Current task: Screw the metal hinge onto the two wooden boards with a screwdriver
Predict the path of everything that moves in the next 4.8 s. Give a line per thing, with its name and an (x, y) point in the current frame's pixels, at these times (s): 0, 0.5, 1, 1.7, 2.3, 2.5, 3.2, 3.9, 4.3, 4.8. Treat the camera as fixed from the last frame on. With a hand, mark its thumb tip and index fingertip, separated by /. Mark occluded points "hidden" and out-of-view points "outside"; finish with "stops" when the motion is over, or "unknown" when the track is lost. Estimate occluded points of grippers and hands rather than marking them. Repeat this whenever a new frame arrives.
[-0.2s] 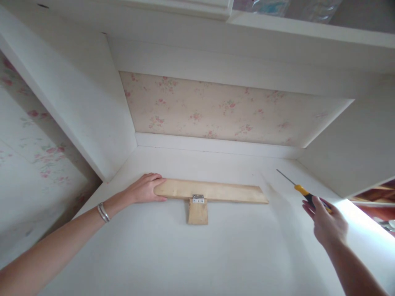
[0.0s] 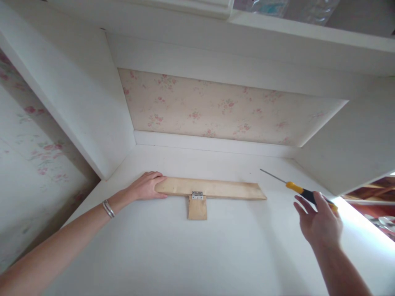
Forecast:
yellow and black screwdriver: (296, 188) (226, 176) (204, 168) (199, 174) (198, 176) (196, 176) (188, 174) (189, 172) stops
left hand: (165, 196)/(168, 178) (171, 188)/(170, 187) (195, 196)/(191, 205) (193, 197)/(191, 205) (192, 198)/(191, 204) (192, 198)/(190, 204) (189, 202)/(188, 207) stops
right hand: (312, 194)/(317, 193) (243, 165)/(238, 163) (208, 156)/(214, 147) (205, 164)/(206, 149) (200, 167)/(203, 157) (200, 168)/(203, 158) (188, 164)/(196, 165) (184, 165)/(197, 162) (188, 173)/(187, 161) (185, 165)/(196, 162)

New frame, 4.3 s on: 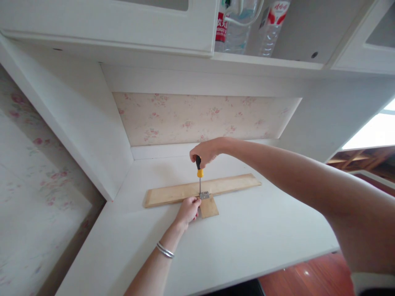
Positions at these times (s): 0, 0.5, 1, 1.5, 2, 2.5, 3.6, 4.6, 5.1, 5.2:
left hand: (201, 200)/(201, 206) (201, 200)/(201, 206) (201, 199)/(201, 206) (201, 199)/(201, 206) (202, 199)/(201, 206) (201, 199)/(201, 205) (193, 199)/(199, 195) (194, 200)/(199, 196) (190, 202)/(200, 197) (191, 202)/(200, 197)
right hand: (199, 172)/(194, 163) (194, 167)/(202, 163) (198, 171)/(194, 162) (195, 169)/(197, 162) (199, 166)/(200, 162) (198, 170)/(195, 161) (197, 167)/(202, 164) (200, 171)/(197, 164) (196, 170)/(203, 167) (199, 172)/(204, 169)

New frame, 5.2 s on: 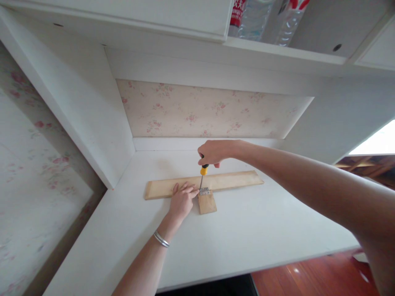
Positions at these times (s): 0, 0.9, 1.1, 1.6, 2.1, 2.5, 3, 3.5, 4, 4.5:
yellow and black screwdriver: (204, 171) (203, 170) (207, 171) (210, 151) (248, 179) (248, 193) stops
left hand: (190, 196)/(200, 191) (191, 195)/(200, 191) (194, 193)/(201, 190) (200, 186)/(204, 186) (204, 186)/(203, 190) (202, 188)/(203, 190) (204, 185)/(199, 186) (206, 188)/(206, 189) (206, 184)/(200, 188) (189, 166)/(184, 170)
right hand: (202, 166)/(206, 164) (212, 162)/(200, 164) (219, 161)/(207, 166) (223, 144)/(217, 148) (261, 187)/(266, 184) (259, 202)/(263, 201) stops

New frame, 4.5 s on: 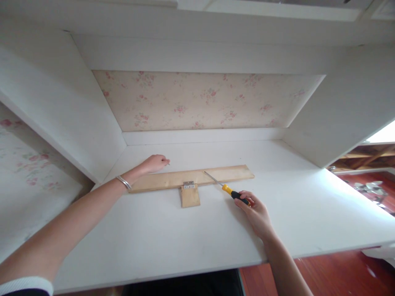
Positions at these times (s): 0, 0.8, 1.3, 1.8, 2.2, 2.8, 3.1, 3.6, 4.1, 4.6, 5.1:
yellow and black screwdriver: (227, 189) (226, 189) (233, 183) (204, 171) (195, 169) (187, 167) (182, 168) (180, 168) (179, 169) (180, 170) (182, 172)
small metal screw: (169, 164) (139, 159) stops
left hand: (169, 161)/(166, 165) (140, 161)/(136, 161) (149, 178)/(150, 180) (183, 191)/(182, 196) (184, 188)/(182, 194) (182, 189)/(180, 194) stops
right hand: (238, 200)/(241, 199) (235, 200)/(239, 191) (255, 172)/(251, 173) (214, 150)/(217, 155) (197, 151)/(203, 154) (182, 152)/(188, 151) (180, 162)/(184, 157) (172, 160)/(185, 155) (174, 162)/(183, 154) (172, 163)/(185, 157) (181, 170)/(178, 160)

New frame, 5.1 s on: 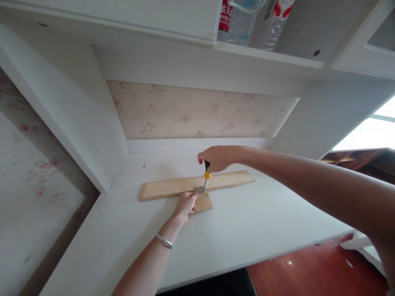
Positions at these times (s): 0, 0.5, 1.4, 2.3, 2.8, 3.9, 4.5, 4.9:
right hand: (208, 173)/(201, 164) (204, 168)/(205, 162) (205, 167)/(205, 160) (203, 171)/(200, 158) (207, 166)/(206, 162) (207, 166)/(199, 158) (206, 164)/(203, 159) (208, 169)/(200, 160)

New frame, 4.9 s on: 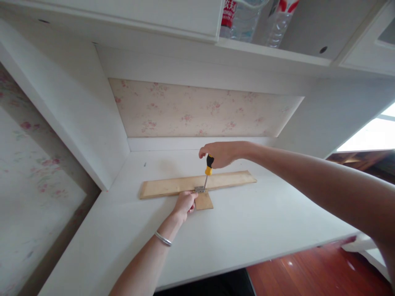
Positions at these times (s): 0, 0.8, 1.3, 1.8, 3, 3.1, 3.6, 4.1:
right hand: (209, 168)/(200, 159) (206, 162)/(206, 159) (206, 163)/(204, 160) (209, 166)/(201, 158) (208, 162)/(202, 154) (210, 164)/(198, 150) (206, 161)/(206, 158) (208, 163)/(204, 157)

